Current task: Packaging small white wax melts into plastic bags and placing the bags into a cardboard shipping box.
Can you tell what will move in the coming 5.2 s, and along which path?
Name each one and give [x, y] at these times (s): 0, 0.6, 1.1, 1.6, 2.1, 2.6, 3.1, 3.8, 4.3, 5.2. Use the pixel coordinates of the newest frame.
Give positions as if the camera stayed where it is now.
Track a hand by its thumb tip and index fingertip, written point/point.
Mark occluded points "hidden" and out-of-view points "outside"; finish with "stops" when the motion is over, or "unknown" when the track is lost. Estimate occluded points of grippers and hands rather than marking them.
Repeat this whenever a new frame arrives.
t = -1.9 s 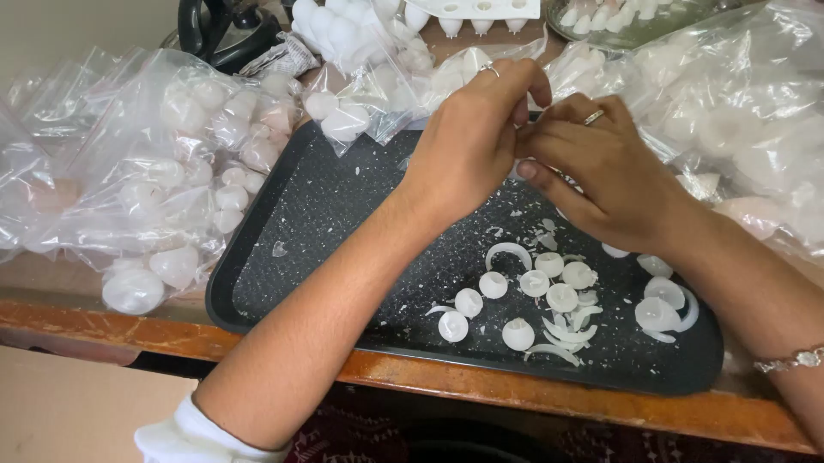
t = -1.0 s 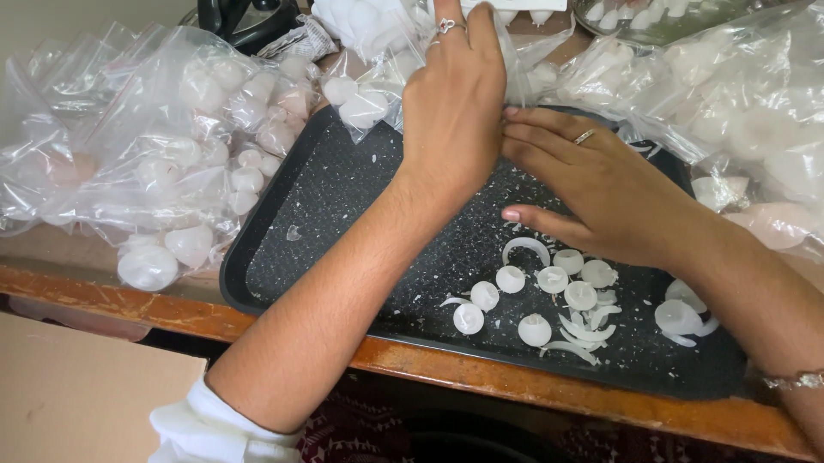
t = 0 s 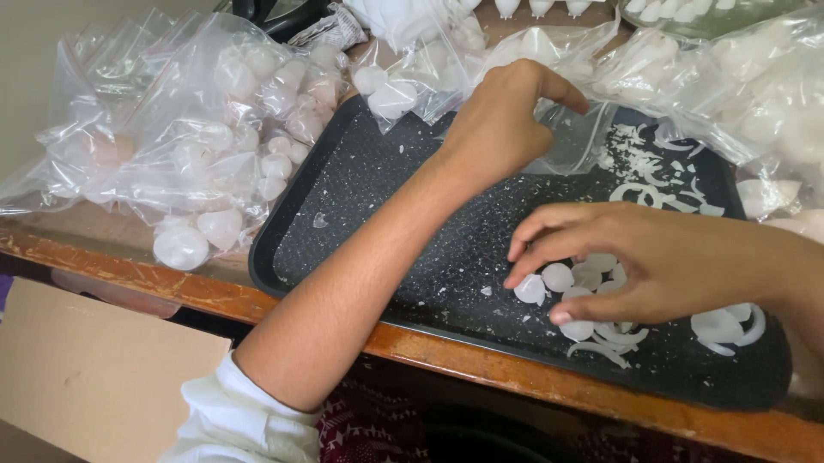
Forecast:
clear zip bag: [568, 139] [577, 141] [558, 140] [562, 128] [528, 139] [616, 128] [574, 148] [579, 156] [582, 150] [584, 157]
bunch of white wax melts: [547, 289] [559, 296] [592, 173] [573, 145] [508, 165] [524, 171] [538, 177] [546, 187] [546, 182] [553, 181]
left hand: [531, 130]/[583, 106] [535, 139]/[585, 112] [543, 127]/[587, 109] [563, 125]/[595, 80] [522, 90]/[590, 31] [584, 131]/[633, 45] [569, 133]/[573, 121] [561, 139]/[576, 137] [584, 129]/[580, 129] [589, 131]/[575, 127]
right hand: [554, 323]/[514, 297] [567, 344]/[520, 308] [587, 221]/[574, 174] [591, 155]/[587, 101] [602, 154]/[599, 134] [638, 113]/[662, 64] [630, 133]/[640, 123] [614, 140]/[629, 129] [622, 129]/[636, 121] [618, 133]/[630, 131]

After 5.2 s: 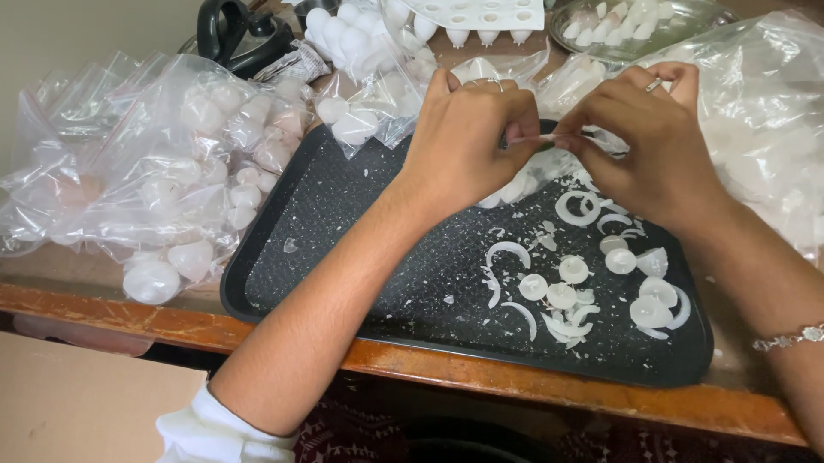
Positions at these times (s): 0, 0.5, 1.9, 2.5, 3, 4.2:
clear zip bag: [536, 167] [538, 168] [181, 141] [186, 115] [186, 115] hidden
clear zip bag with white wax melts: hidden hidden hidden [304, 192] [334, 189] [490, 196]
left hand: [536, 143]/[523, 141] [532, 143]/[530, 143] [161, 144]/[121, 146] [227, 163]/[231, 172] [303, 160]/[283, 149] [511, 170]/[515, 166]
right hand: [564, 144]/[573, 143] [564, 140]/[569, 129] [567, 167]/[570, 117] [536, 183]/[542, 142] [532, 187]/[537, 149] [535, 192]/[519, 155]

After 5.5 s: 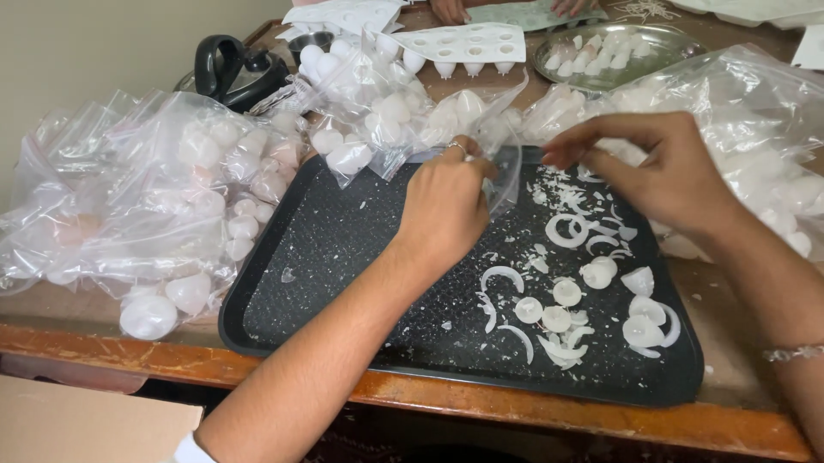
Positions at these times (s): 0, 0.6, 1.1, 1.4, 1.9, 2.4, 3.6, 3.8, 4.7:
clear zip bag with white wax melts: [497, 174] [525, 189] [517, 186] [524, 188] [526, 191] [509, 181] [509, 171] [505, 182] [490, 165]
small bunch of white wax melts: [599, 271] [600, 270] [596, 255] [592, 252] [581, 249] [527, 160] hidden hidden [477, 195]
pair of white wax melts: [542, 314] [542, 314] [542, 314] [542, 314] [542, 314] [542, 314] [551, 239] [525, 158] [491, 193]
left hand: [469, 194]/[489, 174] [490, 212]/[534, 170] [511, 215]/[524, 150] [488, 211]/[536, 161] [512, 220]/[527, 162] [511, 208]/[511, 150] [481, 199]/[515, 140] [490, 207]/[514, 142] [479, 152]/[483, 145]
right hand: [578, 154]/[557, 151] [607, 310]/[580, 271] [605, 279]/[584, 253] [604, 271]/[591, 262] [573, 275]/[553, 253] [536, 176]/[513, 144] [552, 257]/[531, 249] [535, 187]/[521, 172] [519, 153]/[527, 137]

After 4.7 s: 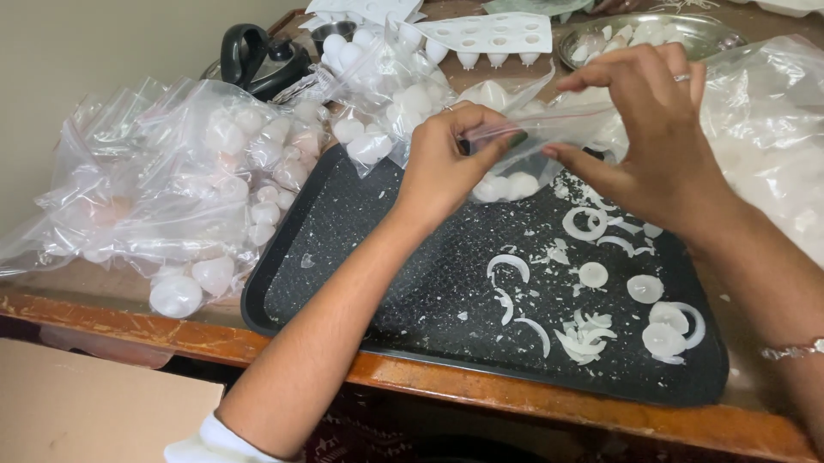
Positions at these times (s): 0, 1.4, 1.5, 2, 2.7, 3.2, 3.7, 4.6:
clear zip bag with white wax melts: [521, 157] [521, 170] [522, 165] [522, 166] [525, 160] [520, 175] [513, 158] [424, 114]
left hand: [511, 143]/[514, 136] [503, 140]/[503, 133] [506, 135]/[502, 131] [512, 140]/[511, 135] [476, 127]/[481, 119] [497, 145]/[507, 134] [481, 118]/[482, 111] [380, 103]/[380, 111]
right hand: [553, 145]/[563, 128] [554, 149]/[573, 140] [573, 145]/[589, 131] [581, 143]/[596, 138] [589, 138]/[596, 125] [550, 163]/[565, 153] [567, 130]/[576, 126] [562, 159]/[561, 134]

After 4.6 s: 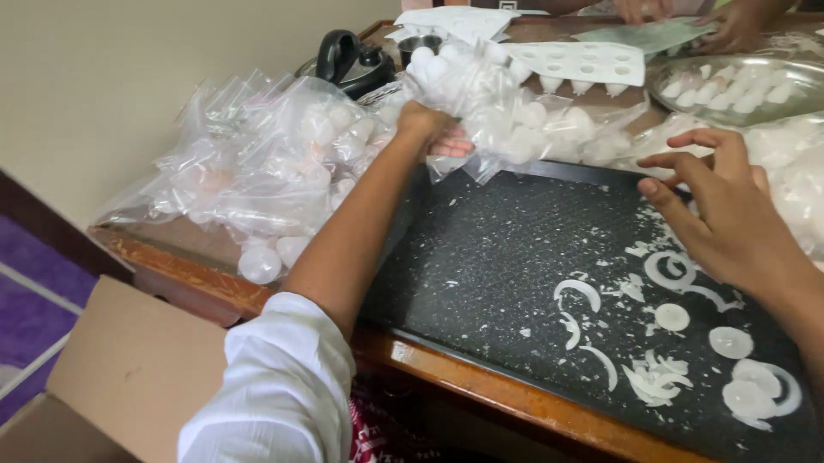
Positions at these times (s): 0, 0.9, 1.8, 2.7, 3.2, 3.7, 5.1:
clear zip bag with white wax melts: [502, 131] [504, 154] stops
zip bag with pink and white wax melts: hidden hidden hidden [247, 134] [243, 78] [445, 133] [302, 137]
left hand: [458, 116]/[456, 123] [312, 159]/[282, 152] [301, 127]/[286, 120] [224, 112]/[229, 90] [214, 12]/[204, 19] [399, 80]/[394, 83] [448, 165]/[455, 158]
right hand: [648, 192]/[650, 166] [605, 227]/[613, 200] [602, 236]/[605, 208] [601, 243]/[606, 211] [617, 217]/[622, 193] [619, 214]/[628, 191] [604, 238]/[610, 210]

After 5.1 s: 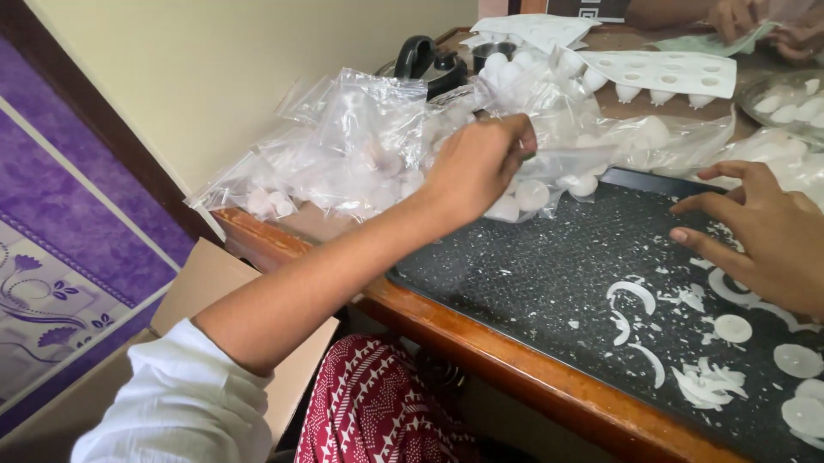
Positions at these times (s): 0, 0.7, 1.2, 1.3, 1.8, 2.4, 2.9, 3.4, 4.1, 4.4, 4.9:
zip bag with round wax melts: [541, 180] [373, 193] [363, 186] stops
small zip bag with three wax melts: hidden hidden hidden [363, 110] [497, 166] [642, 235] [679, 233] [675, 224] [648, 236] [646, 216] [655, 215]
left hand: [521, 149]/[529, 143] [357, 146]/[350, 147] [374, 86]/[335, 53] [379, 85]/[354, 75] [523, 128]/[506, 128] [720, 193]/[657, 227] [688, 216]/[696, 218] [695, 207]/[695, 199] [713, 218]/[685, 220] [677, 161]/[660, 175] [686, 157]/[662, 171]
right hand: [677, 240]/[687, 213] [694, 246]/[701, 218] [705, 243]/[709, 224] [711, 243]/[717, 228] [677, 245]/[689, 219] [705, 222]/[702, 203] [741, 175]/[790, 161] [729, 183]/[738, 204] [738, 205]/[730, 204] [754, 230]/[749, 227] [797, 259]/[721, 248]

